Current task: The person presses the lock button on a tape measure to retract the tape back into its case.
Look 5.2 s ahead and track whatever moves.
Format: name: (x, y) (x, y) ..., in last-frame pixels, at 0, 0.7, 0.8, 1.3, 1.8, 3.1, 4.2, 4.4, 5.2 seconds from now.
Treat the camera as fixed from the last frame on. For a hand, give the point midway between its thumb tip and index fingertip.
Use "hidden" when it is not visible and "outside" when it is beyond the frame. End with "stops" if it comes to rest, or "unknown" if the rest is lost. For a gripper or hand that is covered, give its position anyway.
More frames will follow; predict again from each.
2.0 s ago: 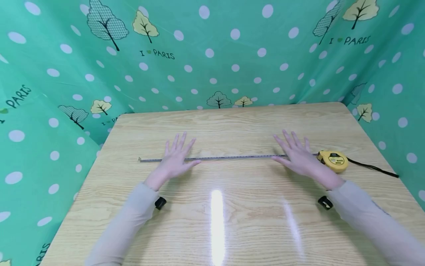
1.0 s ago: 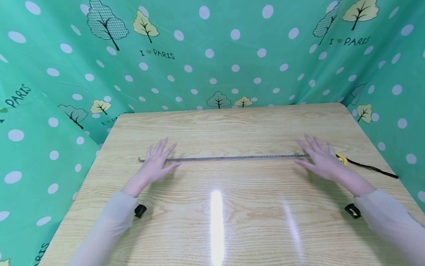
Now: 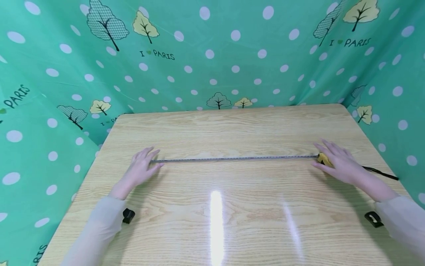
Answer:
yellow tape measure: (327, 160) (330, 161) (330, 161) (331, 161) (330, 162) (332, 162) (336, 154) stops
left hand: (157, 158) (146, 160) (145, 160) (143, 161) (143, 165) (140, 164) (133, 162) stops
right hand: (314, 153) (319, 158) (320, 158) (322, 160) (324, 161) (329, 164) (332, 160) (331, 161) (330, 165)

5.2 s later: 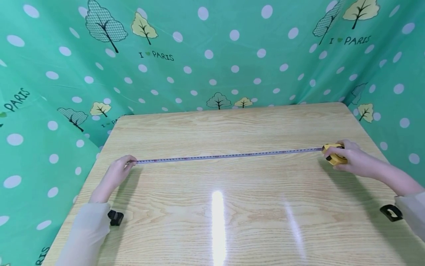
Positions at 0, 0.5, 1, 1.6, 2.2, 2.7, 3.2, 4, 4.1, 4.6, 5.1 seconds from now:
yellow tape measure: (335, 154) (328, 154) (325, 154) (324, 153) (323, 154) (322, 154) (320, 154) (317, 155) (317, 155) stops
left hand: (131, 163) (137, 162) (137, 162) (139, 162) (143, 162) (147, 162) (150, 161) (151, 161) (151, 161) (152, 161) (155, 162)
right hand: (331, 165) (326, 168) (319, 160) (320, 155) stops

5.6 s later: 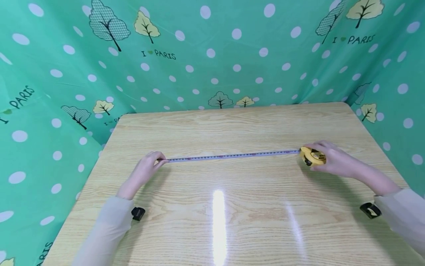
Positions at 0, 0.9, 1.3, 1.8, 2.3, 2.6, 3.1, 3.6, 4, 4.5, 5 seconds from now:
yellow tape measure: (313, 156) (311, 157) (310, 157) (309, 157) (307, 157) (306, 157) (302, 157) (299, 157) (298, 157) stops
left hand: (163, 162) (168, 160) (169, 160) (168, 159) (168, 159) (168, 158) (169, 158) (172, 158) (172, 158) (173, 158) (176, 158)
right hand: (307, 159) (305, 159) (304, 159) (303, 159) (301, 159) (299, 159) (296, 159) (293, 159) (292, 159) stops

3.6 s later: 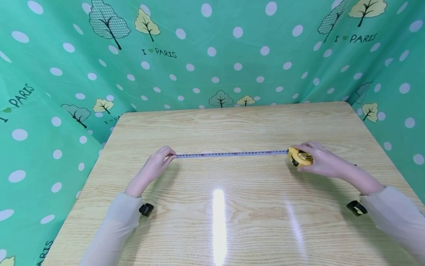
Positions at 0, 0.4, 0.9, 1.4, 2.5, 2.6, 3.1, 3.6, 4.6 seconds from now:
yellow tape measure: (300, 157) (299, 157) (297, 157) (296, 157) (293, 158) (293, 158) (290, 156) (289, 157) (284, 156)
left hand: (173, 157) (173, 157) (174, 157) (177, 158) (182, 159) (182, 159) (186, 158) (188, 156) (192, 156)
right hand: (294, 159) (293, 158) (291, 159) (290, 159) (288, 159) (287, 159) (285, 158) (284, 159) (278, 157)

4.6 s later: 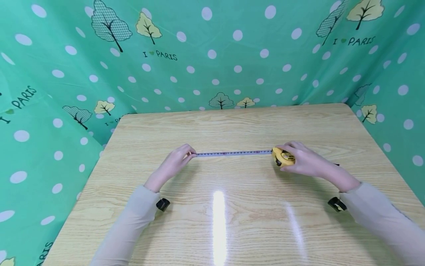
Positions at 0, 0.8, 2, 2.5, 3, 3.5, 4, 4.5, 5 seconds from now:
yellow tape measure: (284, 157) (278, 156) (276, 156) (275, 157) (272, 157) (270, 157) (268, 158) stops
left hand: (192, 157) (196, 156) (203, 155) (206, 156) (209, 156) (212, 156) (215, 157) (217, 157) (218, 156)
right hand: (278, 158) (273, 158) (270, 158) (269, 159) (266, 159) (264, 159) (262, 159) stops

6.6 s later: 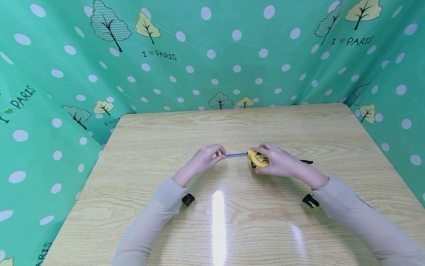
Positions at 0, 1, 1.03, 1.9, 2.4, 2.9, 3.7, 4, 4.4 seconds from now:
yellow tape measure: (258, 159) (254, 159) (254, 159) (251, 161) (249, 161) (253, 160) (260, 161) stops
left hand: (223, 157) (227, 156) (227, 156) (229, 158) (229, 156) (221, 154) (209, 156) (204, 155) (201, 156)

